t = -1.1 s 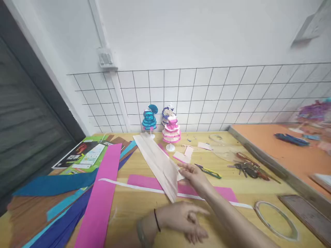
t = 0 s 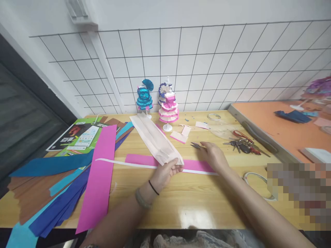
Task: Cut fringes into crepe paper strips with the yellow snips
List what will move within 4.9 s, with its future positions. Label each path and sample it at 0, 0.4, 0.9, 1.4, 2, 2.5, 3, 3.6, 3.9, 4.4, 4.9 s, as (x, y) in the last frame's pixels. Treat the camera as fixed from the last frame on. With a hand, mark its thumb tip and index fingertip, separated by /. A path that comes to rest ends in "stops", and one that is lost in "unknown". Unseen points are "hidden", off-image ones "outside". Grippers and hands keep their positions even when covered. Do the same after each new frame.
pale peach crepe paper strip: (156, 140) (155, 139) (157, 141) (160, 145) (163, 138) (161, 139) (160, 138) (158, 139) stops
yellow-handled snips: (201, 147) (204, 144) (197, 159) (197, 158) (199, 157) (192, 159) (193, 164) (190, 177) (196, 173) (194, 161) (191, 164)
left hand: (178, 160)/(178, 159) (178, 159)/(181, 158) (183, 161)/(186, 171) (200, 211)/(209, 208) (184, 162)/(195, 167) (179, 159)/(182, 159) (181, 161)/(182, 164) (181, 158)/(183, 164) (180, 159)/(181, 164) (181, 159)/(182, 167) (180, 160)/(183, 160)
right hand: (201, 149)/(198, 146) (207, 148)/(203, 145) (188, 158)/(196, 166) (187, 160)/(196, 166) (189, 159)/(194, 165) (182, 160)/(188, 167) (188, 158)/(192, 169) (189, 170)/(185, 178) (191, 168)/(190, 176) (182, 161)/(185, 167) (181, 164)/(185, 171)

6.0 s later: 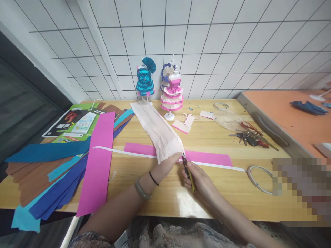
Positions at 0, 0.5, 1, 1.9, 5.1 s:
yellow-handled snips: (188, 172) (186, 167) (185, 162) (185, 162) (186, 167)

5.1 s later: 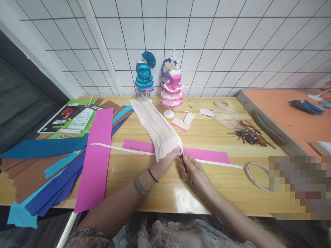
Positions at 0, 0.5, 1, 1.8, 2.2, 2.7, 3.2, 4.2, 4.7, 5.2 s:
yellow-handled snips: (185, 165) (184, 162) (188, 166) (191, 158) (190, 157) (198, 152) (200, 153) (212, 134) (215, 123) (221, 125)
left hand: (180, 148)/(181, 152) (179, 148)/(179, 147) (176, 142)/(177, 145) (187, 155)/(183, 161) (185, 154)/(180, 158) (176, 149)/(172, 153) (187, 155)/(186, 157) (189, 164)/(184, 156) (181, 153)/(181, 152) (175, 146)/(176, 147)
right hand: (185, 156)/(182, 162) (184, 156)/(184, 166) (188, 156)/(184, 163) (189, 162)/(185, 157) (189, 161)/(184, 155) (197, 154)/(192, 154) (190, 155)/(188, 152) (199, 139)/(204, 141) (209, 127)/(209, 128) (214, 129)/(216, 133)

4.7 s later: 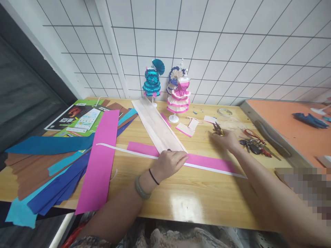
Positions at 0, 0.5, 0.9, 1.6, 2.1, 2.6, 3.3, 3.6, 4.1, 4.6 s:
pale peach crepe paper strip: (157, 128) (157, 128) (157, 128) (157, 128) (157, 129) (158, 129) (168, 129) (165, 130) (165, 134) (163, 132)
yellow-handled snips: (219, 131) (226, 133) (226, 133) (189, 142) (188, 140) (188, 138) (192, 128) (194, 134) (194, 143) (189, 145)
left hand: (187, 159)/(187, 158) (181, 151)/(182, 152) (180, 151)/(182, 152) (174, 145)/(177, 147) (171, 141)/(174, 143) (167, 138)/(167, 135) (164, 135)/(166, 135) (171, 142)/(172, 136) (174, 140)/(181, 140) (187, 157)/(186, 147)
right hand: (213, 134)/(214, 135) (218, 137)/(220, 141) (217, 137)/(219, 142) (186, 150)/(186, 147) (181, 145)/(185, 145) (180, 142)/(190, 145) (186, 129)/(192, 134) (185, 138)/(193, 142) (185, 146)/(188, 149) (181, 149)/(183, 149)

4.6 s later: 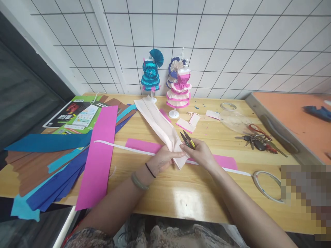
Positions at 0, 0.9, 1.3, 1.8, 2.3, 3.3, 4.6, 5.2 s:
pale peach crepe paper strip: (162, 129) (162, 126) (162, 127) (160, 124) (155, 123) stops
yellow-handled snips: (189, 142) (194, 144) (194, 144) (192, 145) (185, 147) (185, 150) (184, 147) (184, 151)
left hand: (187, 154)/(186, 144) (184, 149)/(182, 137) (183, 150)/(182, 139) (180, 146)/(178, 135) (174, 140)/(171, 128) (179, 145)/(176, 133) (175, 140)/(176, 134) (172, 136)/(171, 131)
right hand: (181, 146)/(182, 146) (184, 149)/(184, 148) (185, 149)/(185, 148) (191, 140)/(190, 152) (185, 148)/(179, 149) (184, 149)/(177, 145) (186, 149)/(179, 147) (185, 150)/(181, 153)

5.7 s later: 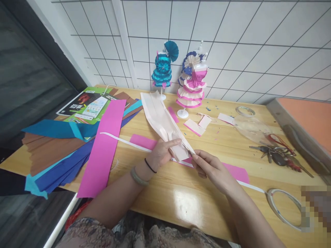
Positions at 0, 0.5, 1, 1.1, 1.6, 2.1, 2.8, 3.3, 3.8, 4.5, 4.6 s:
yellow-handled snips: (192, 156) (196, 161) (195, 158) (195, 158) (193, 154) (193, 153) (192, 155) (192, 155) (192, 158) (192, 154) (192, 154)
left hand: (183, 140)/(182, 136) (184, 141)/(183, 137) (185, 143)/(184, 139) (184, 143)/(184, 138) (184, 143)/(184, 139) (185, 143)/(183, 138) (184, 143)/(184, 138) (179, 137)/(183, 139) (182, 142)/(184, 140) (187, 146)/(185, 142) (187, 146)/(185, 141)
right hand: (193, 155)/(191, 163) (194, 153)/(194, 163) (193, 153)/(194, 162) (192, 152)/(194, 162) (192, 152)/(194, 163) (193, 152)/(192, 161) (191, 152)/(187, 155) (190, 152)/(192, 163) (190, 152)/(190, 161) stops

